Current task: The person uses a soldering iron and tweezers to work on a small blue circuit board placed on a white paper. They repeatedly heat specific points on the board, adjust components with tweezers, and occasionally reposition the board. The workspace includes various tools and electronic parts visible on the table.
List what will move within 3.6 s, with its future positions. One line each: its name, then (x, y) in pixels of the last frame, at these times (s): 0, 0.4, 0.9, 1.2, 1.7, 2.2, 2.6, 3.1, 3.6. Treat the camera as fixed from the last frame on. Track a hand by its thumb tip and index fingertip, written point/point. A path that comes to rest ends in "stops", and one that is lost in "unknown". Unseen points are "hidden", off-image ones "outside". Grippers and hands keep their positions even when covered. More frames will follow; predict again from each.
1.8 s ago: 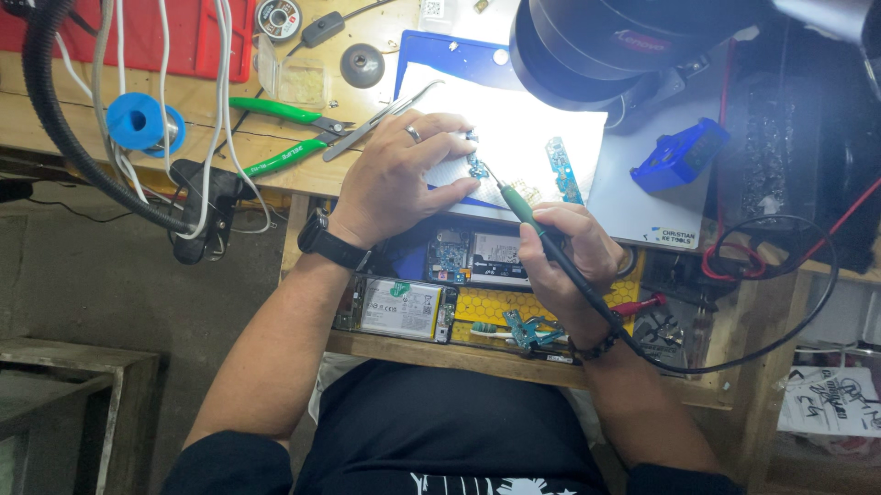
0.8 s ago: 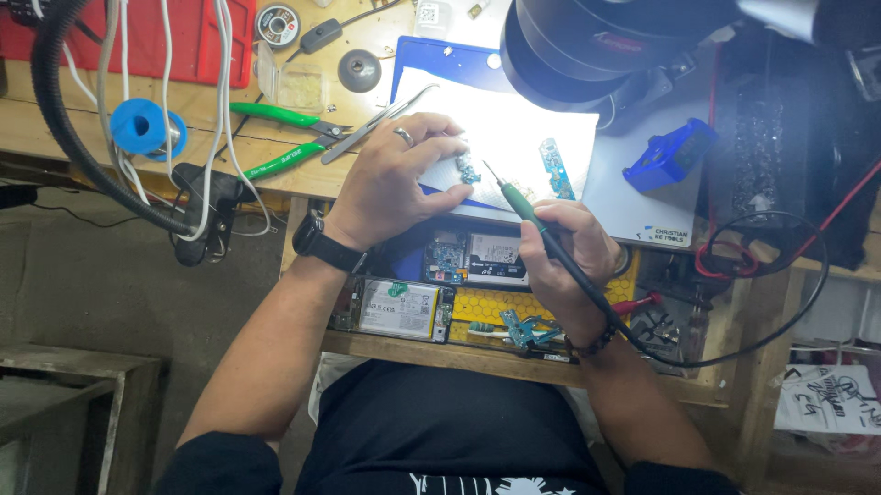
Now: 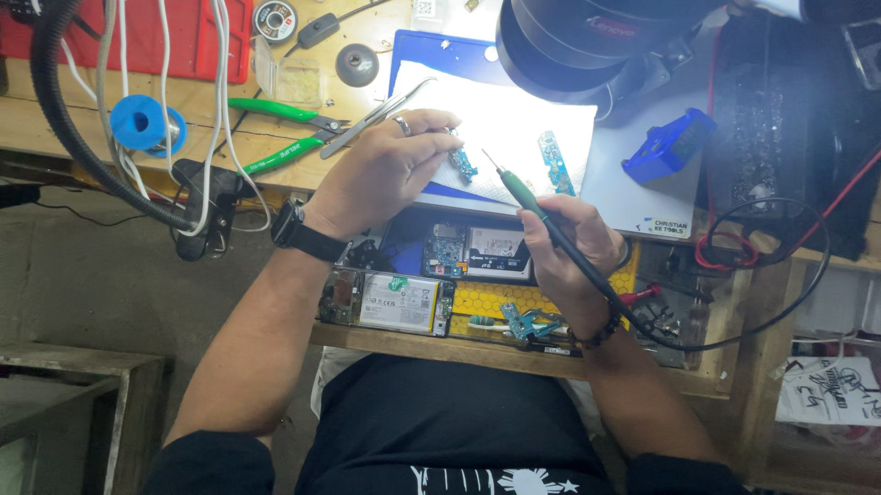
soldering iron with green grip: (549, 227) (542, 229) (533, 241) (531, 240) (531, 241) (532, 243) (532, 243) (537, 239) (546, 233)
right hand: (528, 211)/(542, 197) (520, 219)/(533, 203) (506, 225)/(514, 209) (504, 225)/(511, 211) (505, 227)/(512, 212) (506, 228)/(515, 212) (508, 229)/(517, 213) (513, 225)/(525, 211) (522, 218)/(535, 205)

